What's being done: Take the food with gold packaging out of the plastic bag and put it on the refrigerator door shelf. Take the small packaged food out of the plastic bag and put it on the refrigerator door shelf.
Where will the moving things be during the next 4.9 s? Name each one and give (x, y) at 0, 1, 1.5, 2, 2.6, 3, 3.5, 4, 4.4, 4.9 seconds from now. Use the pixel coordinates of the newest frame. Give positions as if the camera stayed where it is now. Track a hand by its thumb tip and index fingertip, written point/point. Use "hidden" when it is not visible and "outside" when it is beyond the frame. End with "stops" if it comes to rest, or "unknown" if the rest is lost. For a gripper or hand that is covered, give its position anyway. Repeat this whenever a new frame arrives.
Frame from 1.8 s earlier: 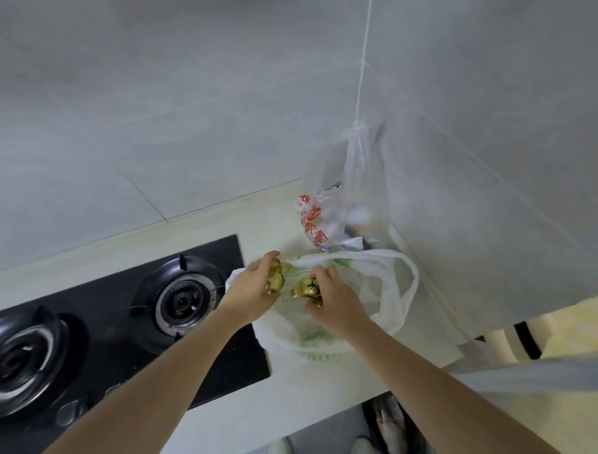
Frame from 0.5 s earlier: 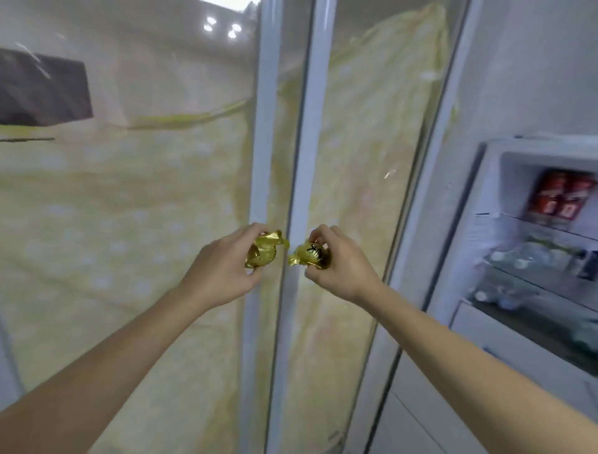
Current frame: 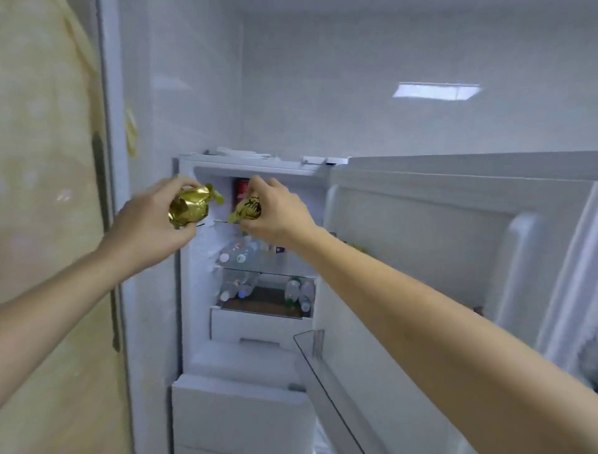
gold foil food packet: (192, 206) (376, 271) (376, 271) hidden hidden hidden hidden hidden hidden hidden
gold foil food packet: (247, 210) (404, 286) (404, 286) hidden hidden hidden hidden hidden hidden hidden
left hand: (194, 228)/(203, 192) (375, 252)/(385, 229) (177, 238)/(182, 211) outside unknown
right hand: (243, 222)/(254, 201) (374, 251)/(395, 259) (199, 248)/(213, 226) outside/(14, 332) unknown

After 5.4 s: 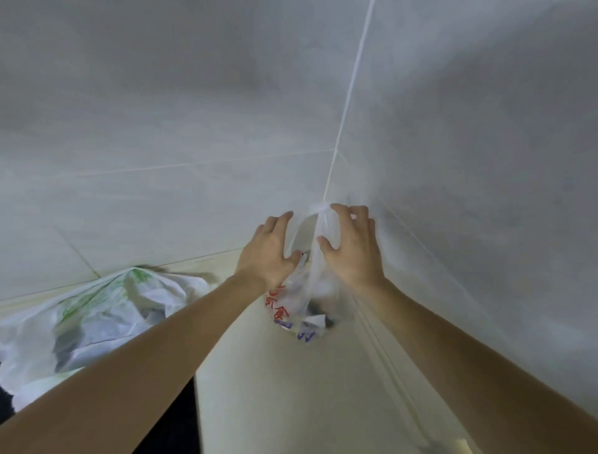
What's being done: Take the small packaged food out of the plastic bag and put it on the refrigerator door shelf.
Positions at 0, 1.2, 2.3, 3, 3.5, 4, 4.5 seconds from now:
clear plastic bag with red print: (306, 286) (291, 307) (276, 412) (276, 407) (270, 391) (279, 354) (282, 355)
left hand: (301, 252)/(291, 212) (238, 254)/(219, 279) (223, 372)/(244, 373) (223, 443)/(242, 397) (221, 430)/(239, 354) (234, 389)/(239, 336) (242, 353)/(245, 344)
right hand: (323, 240)/(333, 211) (334, 280)/(340, 280) (303, 384)/(308, 402) outside/(321, 380) (315, 431)/(313, 355) (327, 364)/(319, 323) (319, 346)/(324, 345)

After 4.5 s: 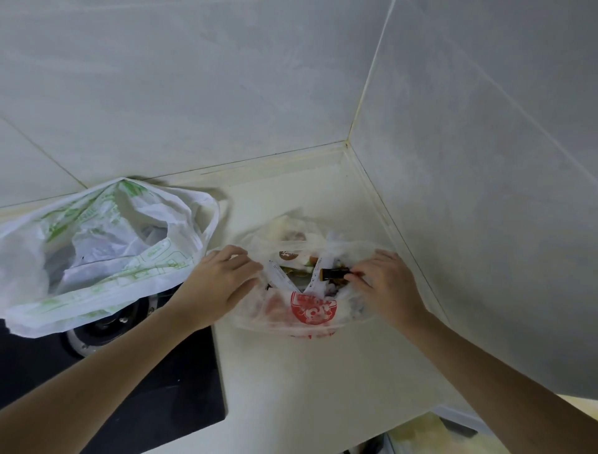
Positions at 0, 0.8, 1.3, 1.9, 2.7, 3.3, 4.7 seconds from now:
clear plastic bag with red print: (304, 283) (304, 283) (303, 275) (306, 267) stops
slim white snack packet: (280, 280) (280, 280) (280, 280) (296, 295) (572, 265) hidden hidden
slim white snack packet: (319, 276) (319, 276) (319, 276) (363, 281) (581, 303) hidden hidden
left hand: (256, 280)/(260, 271) (259, 318)/(257, 251) (264, 293)/(254, 256) (291, 294)/(309, 272) (475, 219)/(472, 203) unknown
right hand: (348, 276)/(355, 275) (345, 319)/(352, 254) (369, 277)/(357, 249) (328, 286)/(315, 272) outside unknown

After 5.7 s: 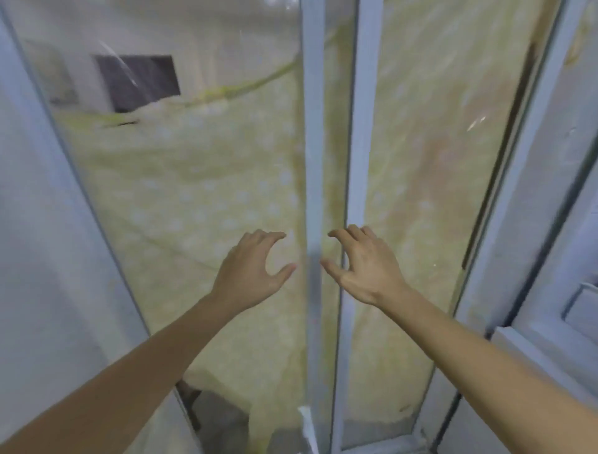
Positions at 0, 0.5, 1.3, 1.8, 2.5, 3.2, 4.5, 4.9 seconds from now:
white snack packet with yellow nut picture: hidden hidden hidden hidden outside (8, 313) outside outside
slim white snack packet: outside outside outside outside outside (44, 282) outside outside
left hand: (294, 263)/(283, 236) (18, 359)/(4, 335) outside outside outside (11, 295)/(7, 296) outside outside
right hand: (323, 258)/(332, 239) (75, 337)/(85, 311) outside outside outside (60, 280)/(71, 270) outside outside

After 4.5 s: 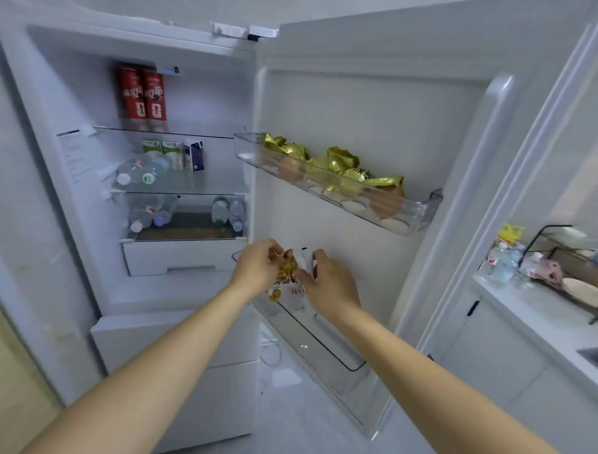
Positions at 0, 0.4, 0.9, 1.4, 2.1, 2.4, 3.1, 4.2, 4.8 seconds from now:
white snack packet with yellow nut picture: (285, 279) (287, 305) hidden hidden hidden hidden hidden hidden (326, 325)
slim white snack packet: (309, 269) (295, 281) hidden hidden hidden hidden hidden hidden hidden
left hand: (282, 256)/(284, 256) (275, 269)/(278, 263) (141, 251)/(135, 220) outside unknown
right hand: (300, 269)/(313, 272) (290, 284)/(302, 276) (163, 245)/(177, 222) outside unknown

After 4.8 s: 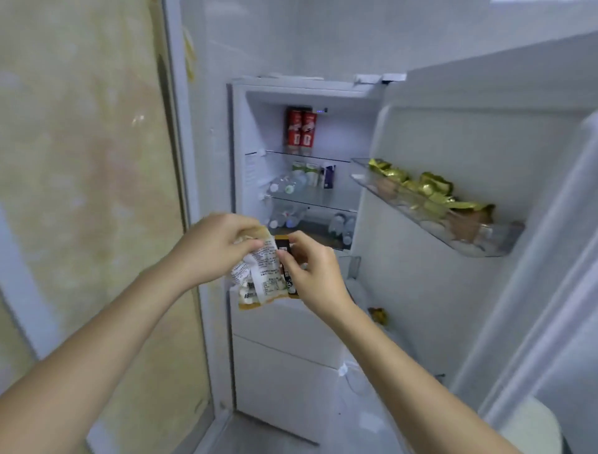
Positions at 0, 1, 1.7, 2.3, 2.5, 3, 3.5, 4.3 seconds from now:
cream snack pouch with brown logo: (259, 274) (383, 301) hidden hidden hidden hidden hidden hidden
black snack packet with orange edge: (287, 266) (414, 388) stops
left hand: (262, 242)/(258, 247) (381, 279)/(391, 258) (40, 329)/(26, 293) unknown
right hand: (280, 250)/(282, 255) (396, 298)/(401, 289) (106, 301)/(115, 280) unknown

